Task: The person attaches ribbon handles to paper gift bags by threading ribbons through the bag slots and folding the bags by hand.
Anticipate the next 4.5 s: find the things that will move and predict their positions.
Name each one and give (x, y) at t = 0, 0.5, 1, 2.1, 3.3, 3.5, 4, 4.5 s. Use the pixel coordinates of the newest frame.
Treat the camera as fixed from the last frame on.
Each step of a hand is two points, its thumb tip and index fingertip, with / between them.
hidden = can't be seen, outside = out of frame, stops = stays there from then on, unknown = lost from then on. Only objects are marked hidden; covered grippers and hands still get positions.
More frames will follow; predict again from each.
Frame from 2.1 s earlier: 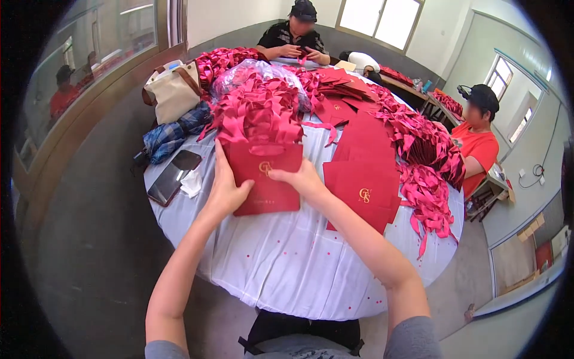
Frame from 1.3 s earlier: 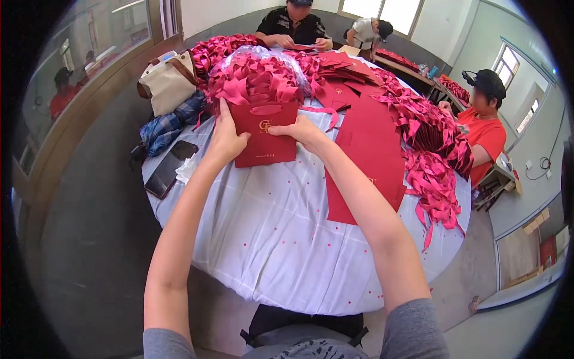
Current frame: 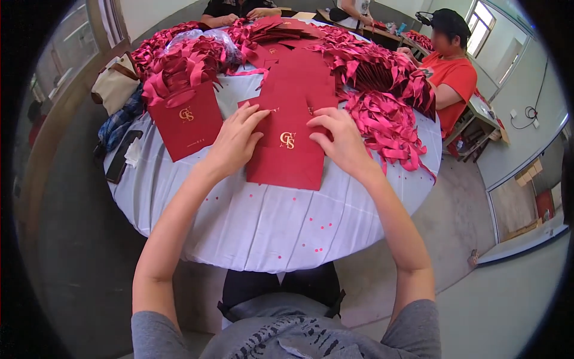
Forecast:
red paper gift bag with gold logo: (287, 148) (306, 176) (314, 182) (296, 165) (270, 172) (272, 171) (273, 168) (268, 165)
pink satin ribbon: hidden hidden hidden hidden (310, 172) (309, 172) (302, 172) (296, 168)
left hand: (257, 134)/(264, 106) (259, 171)/(278, 141) (260, 205)/(277, 182) (262, 152)/(272, 145) (269, 158)/(278, 155) (269, 160)/(278, 155) (275, 166)/(277, 156) (269, 163)/(270, 151)
right hand: (315, 136)/(314, 121) (338, 166)/(338, 148) (325, 193)/(336, 183) (381, 182)/(383, 175) (291, 165)/(297, 161) (291, 168)/(298, 164) (289, 169)/(295, 166) (285, 161)/(290, 159)

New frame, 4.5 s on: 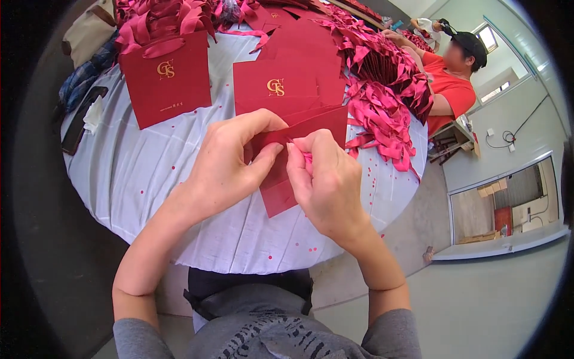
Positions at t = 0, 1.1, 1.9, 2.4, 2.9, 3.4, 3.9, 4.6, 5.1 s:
red paper gift bag with gold logo: (300, 162) (305, 166) (298, 168) (301, 167) (305, 182) (322, 189) (319, 191) (328, 185) (332, 178)
pink satin ribbon: (307, 159) (314, 160) (294, 154) (312, 149) (325, 204) (328, 206) (328, 203) (322, 195) (287, 186)
left hand: (271, 147)/(274, 133) (275, 146)/(274, 136) (268, 147)/(273, 134) (275, 148)/(281, 132) (287, 174)/(300, 167) (287, 180)/(300, 171) (289, 182)/(293, 170) (297, 186)/(296, 174) (291, 187)/(309, 175)
right hand: (292, 148)/(302, 147) (294, 153)/(309, 153) (283, 147)/(293, 146) (295, 151)/(311, 128) (315, 172)/(315, 171) (317, 167)/(312, 165) (316, 165)/(315, 161) (293, 129)/(290, 131) (275, 79)/(274, 84)

